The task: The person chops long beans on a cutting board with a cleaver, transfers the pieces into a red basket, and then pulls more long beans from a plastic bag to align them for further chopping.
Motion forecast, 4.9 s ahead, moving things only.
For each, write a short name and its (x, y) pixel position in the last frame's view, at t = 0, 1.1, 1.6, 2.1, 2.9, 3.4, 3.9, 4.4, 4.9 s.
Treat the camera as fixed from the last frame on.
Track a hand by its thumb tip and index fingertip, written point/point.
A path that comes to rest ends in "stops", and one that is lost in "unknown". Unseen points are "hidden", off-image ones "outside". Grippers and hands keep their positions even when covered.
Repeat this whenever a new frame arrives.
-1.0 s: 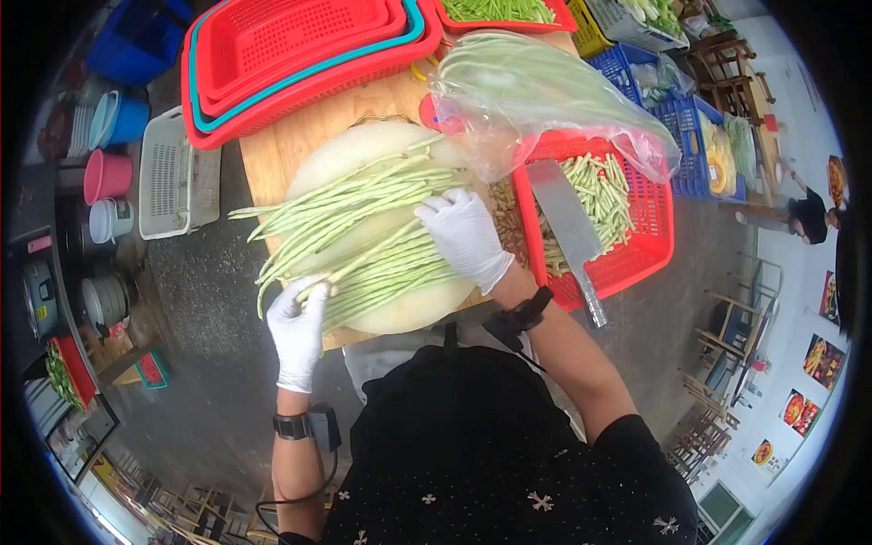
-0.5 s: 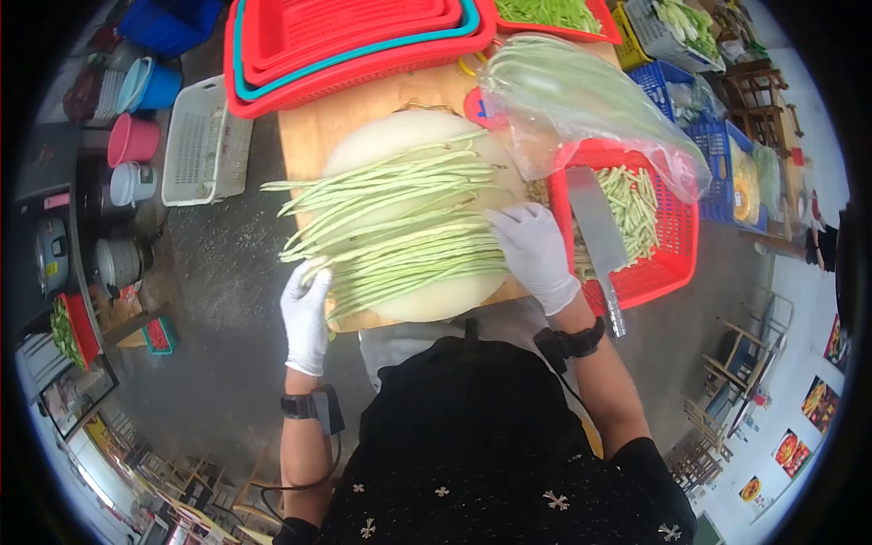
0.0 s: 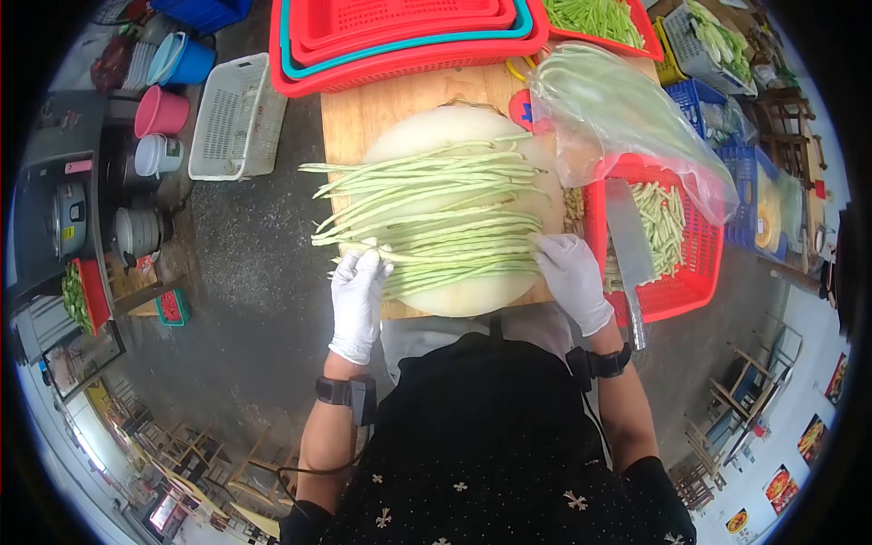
single pale long bean: (452, 259) (457, 217) (457, 213) (465, 216) hidden hidden hidden hidden hidden
loose bunch of long beans: (425, 185) (425, 185) (425, 185) (425, 185) (425, 185) (438, 172) (433, 176) (433, 171) (437, 156)
left hand: (370, 253)/(373, 240) (366, 245)/(368, 232) (359, 238)/(363, 226) (388, 246)/(389, 231) (422, 213)/(419, 203) (431, 194)/(435, 182) (436, 212)/(416, 146) (427, 201)/(423, 146) (423, 183)/(418, 141)
right hand: (538, 253)/(533, 237) (542, 240)/(540, 223) (543, 217)/(536, 203) (543, 224)/(540, 213) (542, 225)/(541, 218) (537, 226)/(540, 214) (515, 201)/(521, 180) (504, 191)/(509, 166) (546, 183)/(546, 156)

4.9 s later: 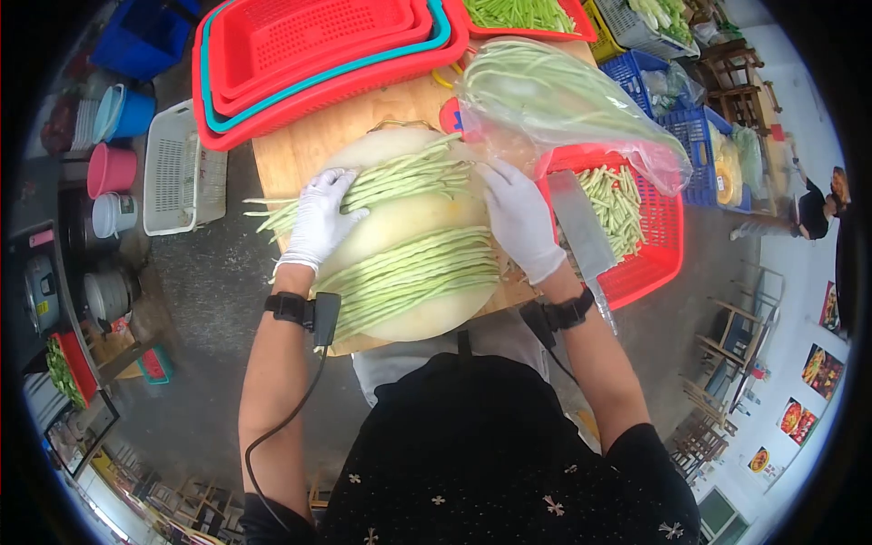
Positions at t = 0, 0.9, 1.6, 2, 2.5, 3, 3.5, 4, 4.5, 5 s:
single thin long bean: hidden (410, 211) (419, 247) hidden hidden hidden hidden hidden hidden hidden
left hand: (363, 215)/(351, 173) (333, 231)/(323, 206) (348, 277)/(341, 268) (350, 294)/(352, 283) (348, 302)/(350, 292) (348, 303)/(347, 296) (425, 286)/(428, 273) (422, 278)/(419, 270) (471, 282)/(461, 223) (471, 285)/(461, 225)
right hand: (485, 195)/(481, 167) (494, 212)/(496, 203) (509, 248)/(501, 238) (501, 261)/(494, 252) (501, 260)/(496, 255) (508, 270)/(503, 263) (493, 270)/(489, 263) (493, 265)/(491, 261) (497, 268)/(497, 262) (506, 273)/(514, 240)

